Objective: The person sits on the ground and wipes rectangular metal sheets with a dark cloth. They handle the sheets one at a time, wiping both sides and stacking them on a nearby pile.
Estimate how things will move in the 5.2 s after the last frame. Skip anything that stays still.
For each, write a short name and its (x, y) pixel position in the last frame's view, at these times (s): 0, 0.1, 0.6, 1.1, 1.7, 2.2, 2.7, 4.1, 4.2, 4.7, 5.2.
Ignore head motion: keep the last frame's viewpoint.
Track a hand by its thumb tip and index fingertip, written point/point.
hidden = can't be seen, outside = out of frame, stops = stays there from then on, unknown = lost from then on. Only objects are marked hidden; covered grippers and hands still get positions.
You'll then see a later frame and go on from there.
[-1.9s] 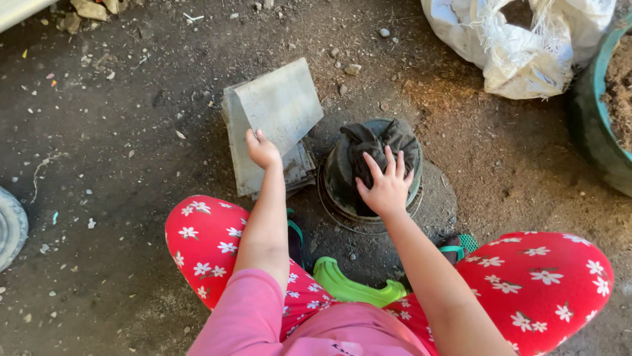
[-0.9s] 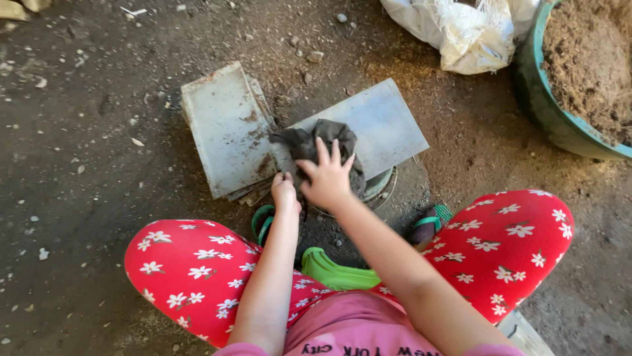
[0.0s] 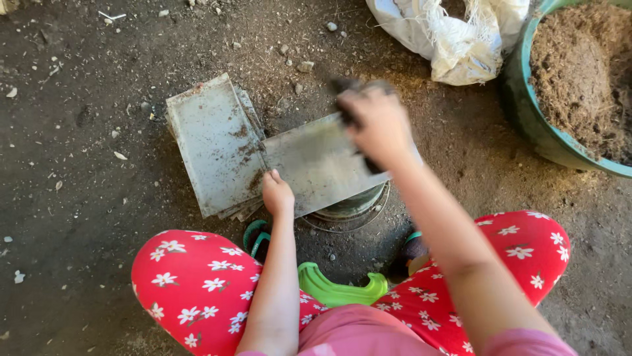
rectangular metal sheet: (336, 161) (349, 151) (339, 167) (342, 153) (348, 144) (347, 151) (357, 154) stops
dark cloth: (363, 114) (310, 131) (395, 107) (441, 114) (339, 158) (461, 112) (474, 112) (499, 116) (508, 111) (465, 63) (489, 80)
left hand: (275, 171)/(276, 178) (278, 173)/(278, 177) (278, 182)/(278, 187) (275, 171)/(272, 174) (284, 174)/(283, 170) (331, 140)/(314, 122) (450, 146)/(441, 91) (416, 120)/(411, 71) (421, 136)/(418, 76) (431, 48)/(439, 50) (430, 72)/(418, 87)
right hand: (356, 126)/(347, 105) (303, 168)/(289, 146) (384, 111)/(385, 96) (445, 102)/(450, 74) (352, 205)/(338, 185) (480, 98)/(498, 77) (518, 75)/(540, 46) (599, 71)/(563, 87) (603, 73)/(569, 68) (555, 84)/(537, 86) (557, 67)/(543, 66)

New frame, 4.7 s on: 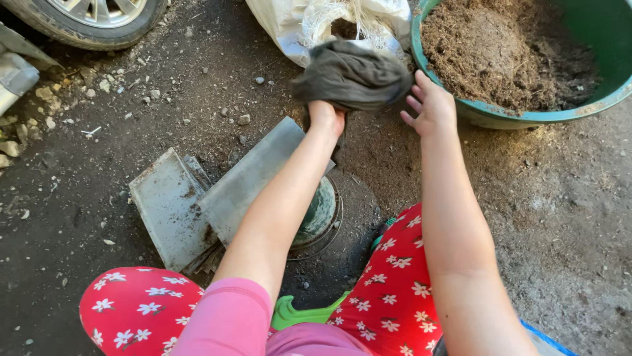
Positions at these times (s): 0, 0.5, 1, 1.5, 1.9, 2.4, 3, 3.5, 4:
rectangular metal sheet: (261, 180) (261, 180) (261, 180) (261, 180) (261, 180) (261, 180) (261, 180) (269, 182) (274, 221)
dark cloth: (353, 77) (373, 85) (306, 111) (310, 128) (363, 108) (327, 108) (382, 87) (383, 93) (374, 121)
left hand: (315, 76)/(330, 74) (318, 96)/(324, 110) (274, 92)/(273, 79) (251, 87)/(289, 89) (224, 91)/(261, 72) (286, 109)/(336, 99) (273, 97)/(313, 78) (325, 174)/(329, 156) (220, 177)/(203, 183)
right hand: (420, 70)/(420, 75) (415, 57)/(416, 58) (332, 110)/(318, 110) (301, 149)/(302, 111) (350, 116)/(358, 76) (324, 123)/(320, 110) (375, 88)/(375, 77) (379, 87)/(381, 73) (365, 105)/(368, 94)

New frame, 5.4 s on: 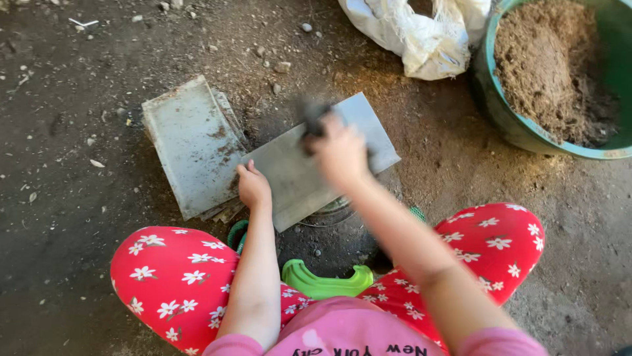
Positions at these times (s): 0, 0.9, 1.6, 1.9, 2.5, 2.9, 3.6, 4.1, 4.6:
rectangular metal sheet: (318, 161) (322, 164) (331, 158) (326, 117) (325, 123) (310, 118) (317, 146) (329, 144) (319, 172)
dark cloth: (324, 127) (347, 127) (436, 108) (324, 8) (432, 120) (383, 171) (425, 145) (282, 163) (376, 120)
left hand: (250, 163)/(245, 171) (257, 163)/(252, 170) (267, 147)/(267, 147) (285, 106)/(276, 99) (255, 127)/(249, 123) (238, 125)/(236, 123) (262, 187)/(262, 181) (257, 180)/(255, 182) (259, 187)/(250, 187)
right hand: (327, 155)/(318, 150) (350, 156)/(339, 141) (434, 96)/(426, 74) (328, 74)/(319, 66) (449, 90)/(442, 73) (379, 140)/(376, 133) (447, 127)/(449, 109) (267, 190)/(258, 170) (371, 140)/(366, 125)

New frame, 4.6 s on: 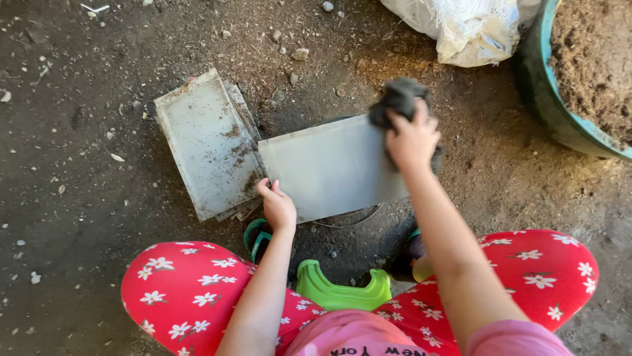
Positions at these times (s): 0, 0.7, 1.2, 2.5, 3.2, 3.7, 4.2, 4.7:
rectangular metal sheet: (338, 166) (340, 145) (323, 143) (321, 137) (342, 146) (335, 147) stops
dark cloth: (403, 114) (335, 159) (495, 117) (468, 130) (316, 143) (459, 101) (351, 158) (465, 141)
left hand: (275, 184)/(266, 182) (269, 171)/(264, 170) (277, 193)/(279, 192) (283, 146)/(247, 142) (267, 165)/(265, 172) (267, 168)/(266, 176) (264, 173)/(263, 182) (259, 151)/(261, 157)
right hand: (395, 135)/(390, 119) (329, 185)/(324, 179) (501, 108)/(500, 87) (486, 105)/(481, 84) (302, 157)/(299, 151) (440, 94)/(439, 82) (337, 184)/(336, 183) (463, 132)/(466, 115)

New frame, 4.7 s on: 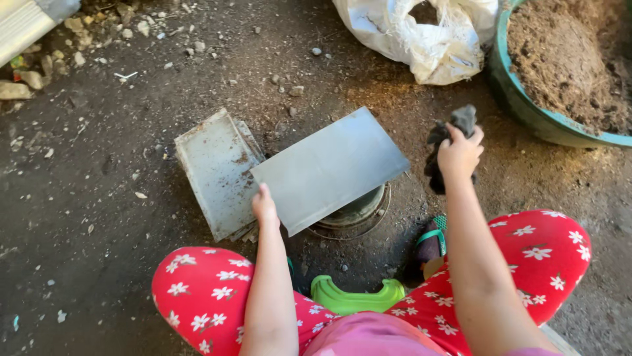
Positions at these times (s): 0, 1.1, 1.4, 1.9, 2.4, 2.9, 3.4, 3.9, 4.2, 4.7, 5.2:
rectangular metal sheet: (331, 170) (319, 106) (340, 71) (280, 56) outside outside outside outside hidden hidden hidden
dark cloth: (449, 148) (426, 112) (375, 134) (346, 160) (345, 165) (345, 165) (345, 165) (345, 165) (345, 165) (340, 152) (342, 151)
left hand: (264, 182)/(268, 187) (252, 168)/(250, 174) (288, 164)/(279, 161) (269, 162)/(254, 158) (347, 152)/(327, 130) (305, 141)/(303, 133) (302, 143)/(301, 136) (261, 167)/(251, 163) (268, 194)/(270, 200) (217, 229)/(222, 234) (213, 219)/(221, 215)
right hand: (446, 141)/(446, 126) (451, 90)/(439, 80) (396, 103)/(388, 108) (343, 142)/(342, 124) outside outside outside outside (400, 178)/(408, 147) (331, 179)/(332, 156) (328, 179)/(330, 156)

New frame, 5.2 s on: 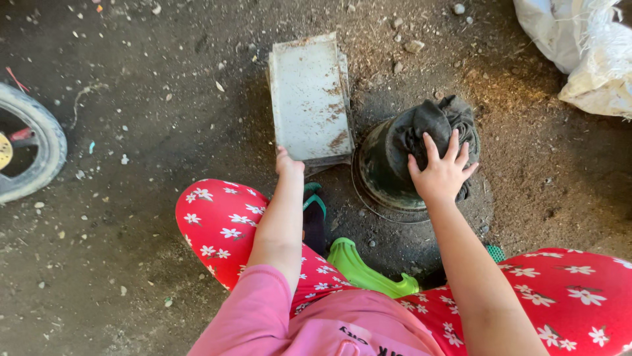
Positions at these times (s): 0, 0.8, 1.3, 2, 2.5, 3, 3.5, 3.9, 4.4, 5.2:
dark cloth: (440, 136) (501, 143) (545, 173) (540, 117) (422, 143) (580, 94) (406, 126) (588, 147) (450, 151) (462, 122)
rectangular metal sheet: (311, 98) (402, 40) (459, 90) (423, 137) (429, 162) (422, 158) (425, 161) (423, 157) (411, 147) (429, 149)
left hand: (277, 142)/(285, 142) (342, 56)/(340, 48) (391, 92)/(392, 83) (360, 98)/(361, 103) (364, 113)/(363, 118) (346, 114)/(342, 121) (346, 147)/(348, 149) (348, 143)/(350, 147) (344, 131)/(347, 137) (451, 107)/(475, 120)
right hand: (410, 158)/(425, 135) (491, 156)/(509, 132) (539, 175)/(563, 155) (533, 143)/(560, 110) (409, 168)/(415, 147) (558, 118)/(584, 87) (400, 137)/(398, 119) (561, 129)/(572, 115) (442, 185)/(444, 164) (474, 169)/(483, 135)

